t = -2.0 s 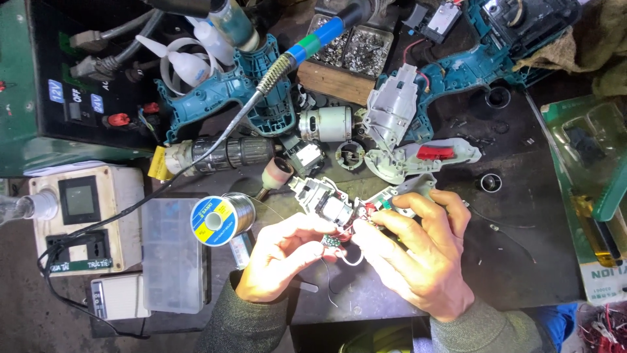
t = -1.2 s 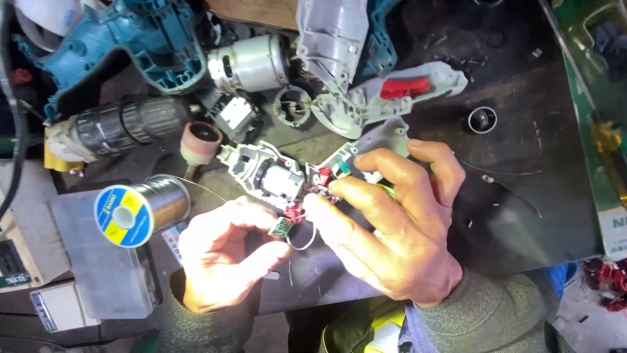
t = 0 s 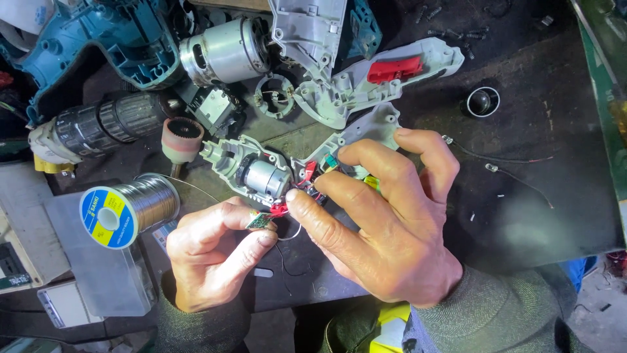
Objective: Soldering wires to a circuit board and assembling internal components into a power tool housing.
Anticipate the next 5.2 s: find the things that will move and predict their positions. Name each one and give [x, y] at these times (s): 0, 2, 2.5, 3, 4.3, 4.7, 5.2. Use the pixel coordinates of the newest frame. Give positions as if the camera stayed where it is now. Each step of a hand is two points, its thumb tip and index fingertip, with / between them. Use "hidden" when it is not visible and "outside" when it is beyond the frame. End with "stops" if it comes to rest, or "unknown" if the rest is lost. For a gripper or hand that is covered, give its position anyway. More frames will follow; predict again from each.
small green circuit board: [260, 222] [257, 217] [260, 221] [255, 206] [259, 210] stops
short thin black wire: hidden hidden hidden [431, 289] [390, 312] [390, 306] hidden
left hand: [274, 236]/[268, 228] [271, 232]/[273, 230] [271, 234]/[277, 232] [274, 227]/[271, 221] [275, 233]/[272, 236] [274, 233]/[270, 239] [272, 237]/[270, 244]

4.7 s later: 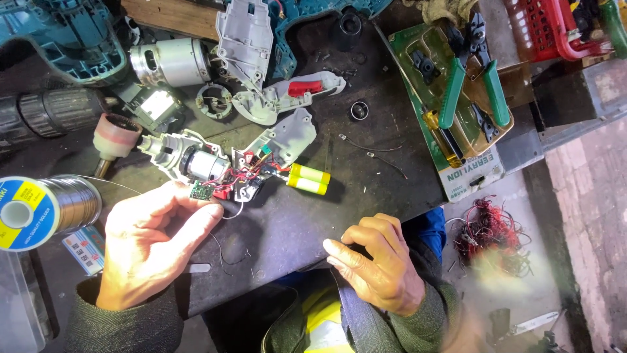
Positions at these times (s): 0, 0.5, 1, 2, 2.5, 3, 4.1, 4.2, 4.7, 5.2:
small green circuit board: [202, 191] [202, 191] [208, 191] [205, 194] [196, 187] [202, 187] [208, 194] [213, 194] [215, 207] hidden
left hand: [218, 209]/[214, 218] [218, 211]/[214, 221] [221, 210]/[213, 226] [216, 208]/[202, 228] [203, 204]/[197, 221] [210, 201]/[214, 195] [214, 205]/[213, 192] [211, 208]/[205, 191] [213, 215]/[214, 198] [207, 231]/[199, 207]
right hand: [330, 253]/[329, 244] [338, 250]/[337, 258] [352, 209]/[352, 219] outside outside [230, 181]/[227, 163] [221, 181]/[226, 172] [222, 185]/[229, 173] [213, 224]/[212, 196] [235, 207]/[231, 191]

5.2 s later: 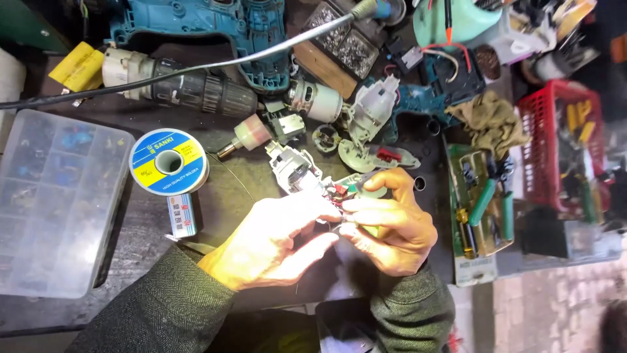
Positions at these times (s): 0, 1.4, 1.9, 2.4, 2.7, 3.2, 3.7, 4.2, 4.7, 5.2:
left hand: [335, 237]/[341, 216] [331, 221]/[332, 198] [330, 219]/[330, 201] [327, 215]/[331, 202] [331, 216]/[333, 210] [335, 222]/[341, 197] [329, 209]/[329, 203] [341, 212]/[338, 202] [347, 207]/[344, 204] [346, 208]/[343, 204]
right hand: [346, 226]/[355, 213] [346, 223]/[359, 212] [352, 220]/[362, 209] [352, 218]/[363, 208] [350, 219]/[361, 209] [356, 219]/[364, 213] [347, 214]/[354, 203] [349, 212]/[359, 204] [349, 209]/[359, 199] [349, 209]/[358, 199]

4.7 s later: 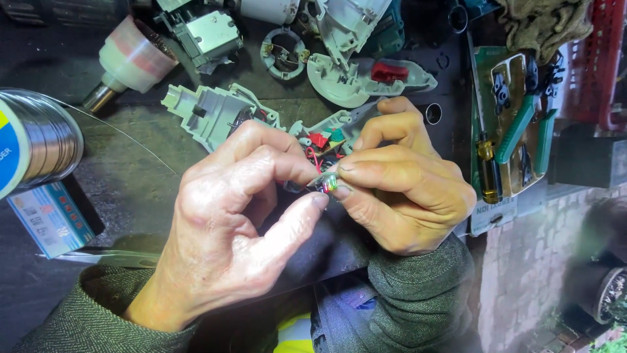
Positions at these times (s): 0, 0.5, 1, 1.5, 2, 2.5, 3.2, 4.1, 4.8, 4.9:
small green circuit board: [326, 183] [326, 184] [326, 182] [337, 188] [336, 186] [328, 193] [301, 195] [277, 219] [293, 205] [293, 203]
left hand: [323, 191]/[317, 186] [323, 192]/[315, 188] [323, 192]/[316, 190] [319, 197]/[324, 183] [321, 197]/[328, 188] [314, 201]/[319, 195] [290, 224]/[286, 185] [276, 232]/[268, 220] [294, 221]/[293, 212] [291, 217]/[290, 206]
right hand: [329, 187]/[345, 169] [329, 187]/[342, 168] [330, 187]/[344, 167] [338, 187]/[349, 175] [337, 194]/[347, 190] [335, 200]/[342, 192] [406, 212]/[419, 194] [379, 196]/[391, 177] [363, 194]/[368, 175] [341, 192]/[343, 169]

